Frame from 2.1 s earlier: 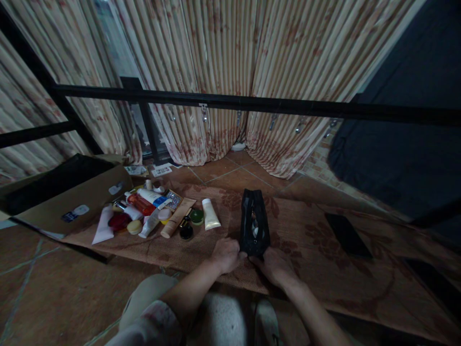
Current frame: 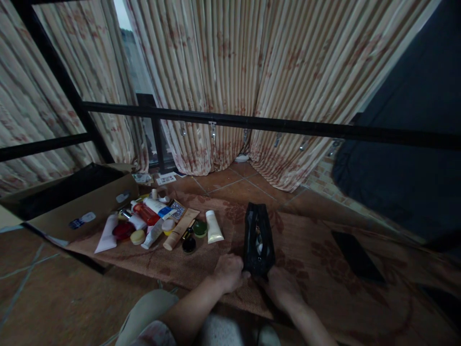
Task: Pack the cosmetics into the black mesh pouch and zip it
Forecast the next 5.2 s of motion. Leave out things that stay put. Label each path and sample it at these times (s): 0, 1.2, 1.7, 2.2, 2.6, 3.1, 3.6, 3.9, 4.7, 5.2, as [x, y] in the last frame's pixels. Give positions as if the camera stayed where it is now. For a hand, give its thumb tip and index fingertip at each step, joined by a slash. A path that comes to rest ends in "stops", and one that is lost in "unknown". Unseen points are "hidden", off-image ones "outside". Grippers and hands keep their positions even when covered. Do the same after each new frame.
left hand: [248, 275]/[240, 270] [255, 276]/[243, 273] [251, 273]/[241, 273] [263, 283]/[242, 274] [261, 277]/[246, 274] [253, 269]/[244, 273] stops

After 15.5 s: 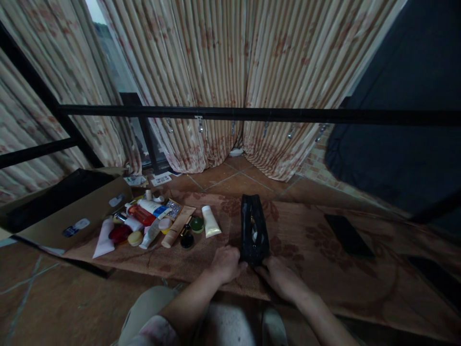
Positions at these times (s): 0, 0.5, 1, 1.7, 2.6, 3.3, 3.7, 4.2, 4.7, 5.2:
left hand: [245, 265]/[237, 262] [239, 262]/[236, 261] [240, 263]/[240, 262] [239, 259]/[237, 262] [245, 262]/[238, 262] [254, 263]/[237, 264] [256, 265]/[241, 262] [254, 261]/[239, 265] stops
right hand: [258, 268]/[262, 275] [252, 262]/[249, 263] [248, 255]/[247, 266] [251, 249]/[249, 268] [270, 242]/[263, 258] [272, 259]/[264, 249] [266, 267]/[262, 261] [254, 263]/[260, 265] stops

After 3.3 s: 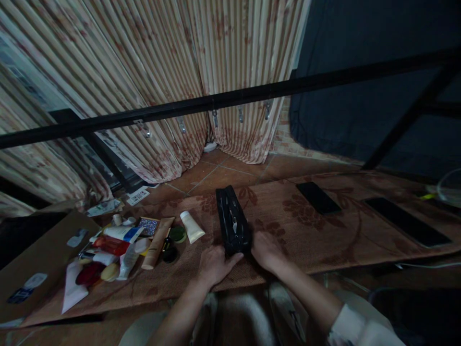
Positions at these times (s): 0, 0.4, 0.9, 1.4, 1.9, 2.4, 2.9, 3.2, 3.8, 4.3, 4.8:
left hand: [240, 253]/[227, 260] [242, 255]/[230, 256] [239, 252]/[228, 260] [242, 252]/[228, 261] [241, 249]/[229, 261] [235, 245]/[230, 258] [234, 246]/[227, 259] [233, 246]/[226, 251] [232, 244]/[228, 249] [232, 243]/[228, 253] [233, 243]/[228, 253]
right hand: [256, 243]/[249, 236] [253, 253]/[249, 248] [241, 253]/[248, 252] [243, 250]/[248, 249] [241, 250]/[248, 251] [240, 250]/[248, 250] [239, 246]/[251, 252] stops

